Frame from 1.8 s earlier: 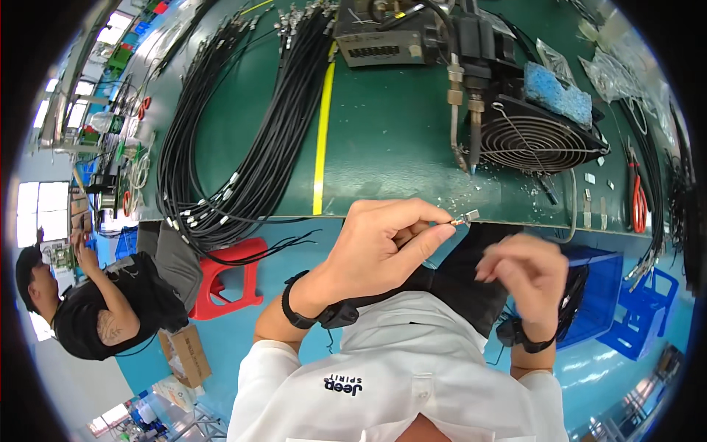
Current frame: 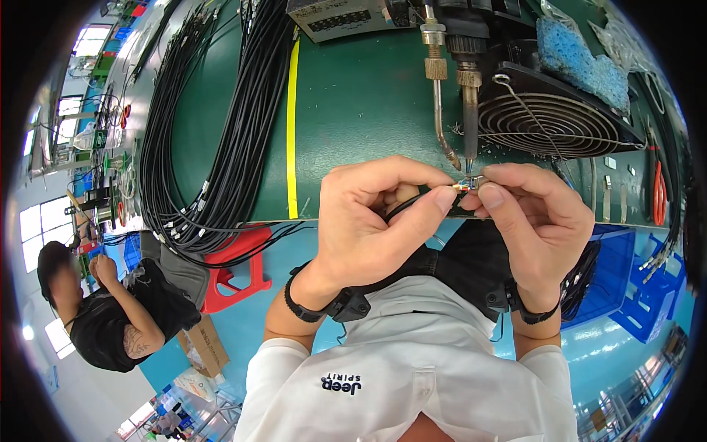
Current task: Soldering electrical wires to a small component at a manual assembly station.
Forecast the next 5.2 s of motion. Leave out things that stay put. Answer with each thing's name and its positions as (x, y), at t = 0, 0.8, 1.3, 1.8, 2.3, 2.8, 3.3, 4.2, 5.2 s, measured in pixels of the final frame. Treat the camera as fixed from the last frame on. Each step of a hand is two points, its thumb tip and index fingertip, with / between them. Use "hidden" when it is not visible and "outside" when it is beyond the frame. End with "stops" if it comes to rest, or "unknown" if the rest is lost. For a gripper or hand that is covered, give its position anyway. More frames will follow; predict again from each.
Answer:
black cable with stripped wire ends: (409, 203) (406, 204) (408, 203) (429, 217) (413, 204) (409, 203) stops
small metal connector plug: hidden (475, 181) (477, 180) (488, 203) (480, 183) stops
left hand: (442, 195)/(447, 188) (440, 194)/(445, 187) (439, 198)/(443, 188) (453, 211)/(458, 205) (441, 195)/(446, 189) (442, 193)/(447, 184) (443, 195)/(446, 185) (436, 195)/(441, 186) (437, 193)/(441, 186)

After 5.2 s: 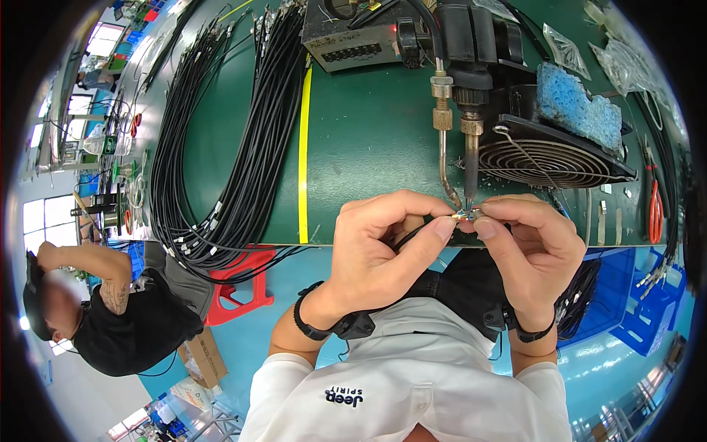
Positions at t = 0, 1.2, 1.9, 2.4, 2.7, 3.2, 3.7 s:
black cable with stripped wire ends: (411, 233) (410, 232) (408, 234) (415, 241) (420, 248) (416, 254) (416, 257)
small metal connector plug: (475, 213) (474, 210) (475, 210) (572, 150) (601, 130) hidden hidden
left hand: (438, 224)/(443, 217) (442, 220)/(444, 215) (439, 221)/(440, 216) (427, 238)/(428, 233) (434, 250)/(438, 245) (433, 256)/(434, 251) (439, 257)/(445, 250)
right hand: (485, 223)/(487, 207) (476, 227)/(488, 205) (483, 225)/(491, 205) (631, 187)/(634, 174) (610, 140)/(608, 131) (619, 196)/(621, 187) (577, 222)/(583, 215)

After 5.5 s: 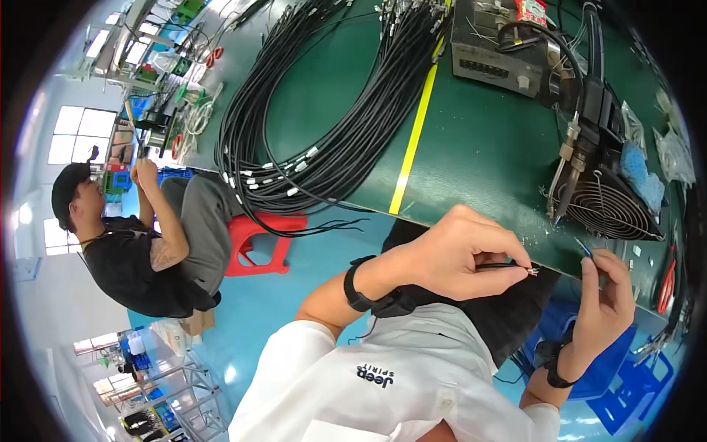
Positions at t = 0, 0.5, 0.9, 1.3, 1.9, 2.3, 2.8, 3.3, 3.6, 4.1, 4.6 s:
black cable with stripped wire ends: (497, 265) (464, 256) (474, 269) (493, 262) (475, 280) (489, 281) (487, 287) (484, 306) (482, 308) hidden hidden
small blue-handled tool: (584, 249) (529, 214) (586, 243) (585, 224) stops
left hand: (490, 260)/(501, 254) (482, 260)/(493, 257) (485, 268)/(498, 263) (501, 271)/(507, 262) (492, 283)/(496, 278) (495, 286)/(501, 280) (494, 294)/(498, 286) (492, 317)/(494, 308) (489, 314)/(483, 306) (467, 316)/(468, 310) (506, 294)/(500, 286)
right hand: (565, 243)/(574, 236) (540, 232)/(551, 222) (584, 257)/(593, 248) (544, 276)/(560, 262) (506, 289)/(517, 279) (512, 290)/(523, 285) (510, 294)/(519, 293) (506, 315)/(519, 313) (503, 317)/(512, 309) (471, 312)/(473, 313) (509, 309)/(507, 303)

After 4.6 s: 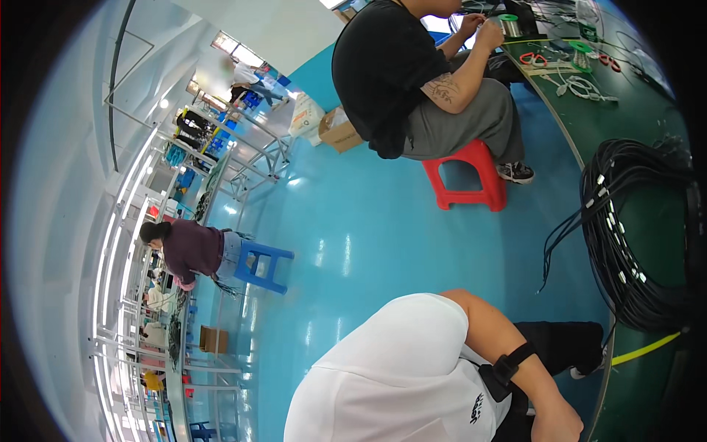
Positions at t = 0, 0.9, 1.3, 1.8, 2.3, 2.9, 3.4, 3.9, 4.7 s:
black cable with stripped wire ends: hidden outside (562, 436) (549, 440) (526, 421) (531, 435) outside (546, 441) (574, 428)
left hand: outside outside (554, 441)/(556, 441) outside (517, 438)/(519, 436) outside outside outside (569, 436)/(567, 435)

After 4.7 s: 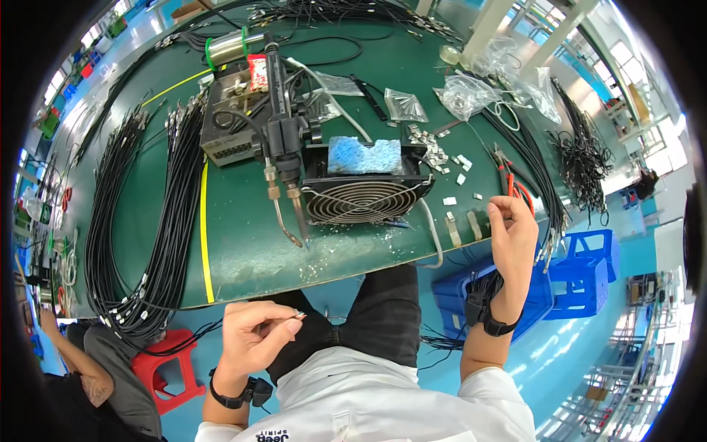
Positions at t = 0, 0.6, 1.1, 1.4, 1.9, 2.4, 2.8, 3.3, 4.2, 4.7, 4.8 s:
black cable with stripped wire ends: (283, 318) (262, 294) (255, 299) (303, 303) (296, 317) (295, 316) (298, 315) (299, 320) (310, 315) (316, 320) (315, 319)
small metal connector plug: (450, 215) (450, 215) (441, 212) (439, 224) (432, 250) (414, 254) (348, 293) (321, 303) (335, 305) (363, 293) (364, 292)
left hand: (293, 319)/(295, 320) (275, 294)/(276, 292) (272, 294)/(274, 293) (314, 301)/(313, 297) (310, 318)/(310, 316) (310, 319)/(308, 317) (323, 311)/(325, 301) (323, 311)/(328, 299) (319, 316)/(323, 311) (333, 325)/(341, 305) (331, 322)/(341, 303)
right hand: (495, 207)/(496, 202) (485, 202)/(487, 194) (454, 219)/(454, 210) (465, 218)/(466, 210) (444, 252)/(439, 235) (425, 259)/(424, 240) (369, 295)/(363, 282) (345, 307)/(341, 295) (358, 308)/(353, 294) (381, 297)/(376, 282) (382, 296)/(377, 281)

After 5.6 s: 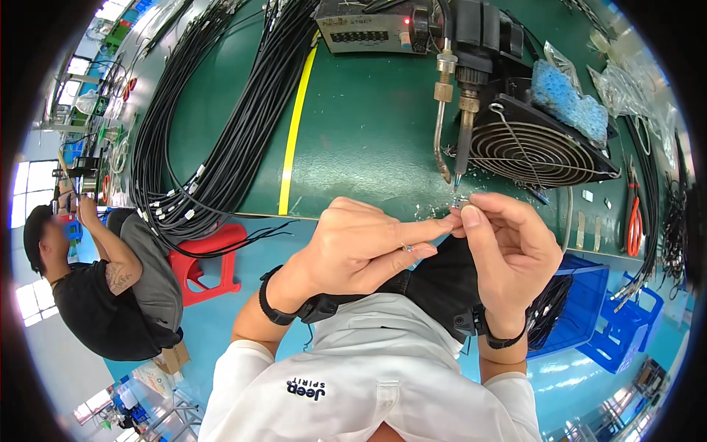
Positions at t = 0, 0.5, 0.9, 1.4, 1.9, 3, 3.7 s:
black cable with stripped wire ends: (400, 250) (405, 248) (401, 247) (404, 256) (375, 255) (384, 258) (419, 264)
small metal connector plug: (461, 203) (460, 192) (467, 198) (475, 205) (581, 212) stops
small blue-handled tool: (537, 194) (537, 194) (537, 194) (537, 194) (537, 194) (460, 192) (544, 197)
left hand: (423, 249)/(442, 224) (428, 249)/(448, 215) (427, 249)/(447, 216) (425, 256)/(446, 229) (405, 257)/(423, 238) (416, 262)/(428, 242) (439, 271)/(454, 264)

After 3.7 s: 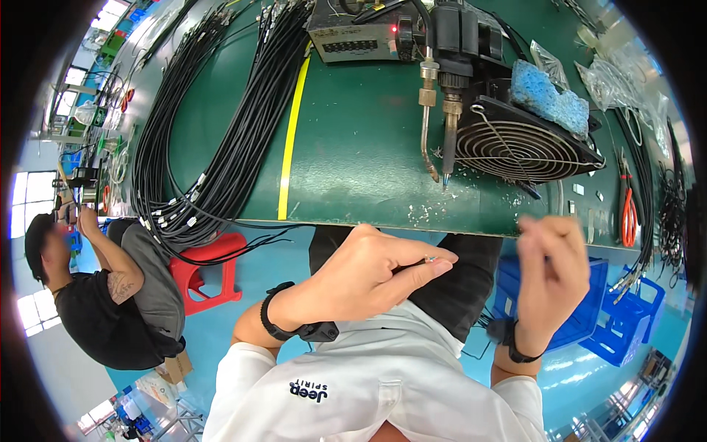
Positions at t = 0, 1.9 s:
left hand: (433, 268)/(448, 262) (414, 266)/(426, 259)
right hand: (518, 238)/(527, 225) (641, 219)/(644, 212)

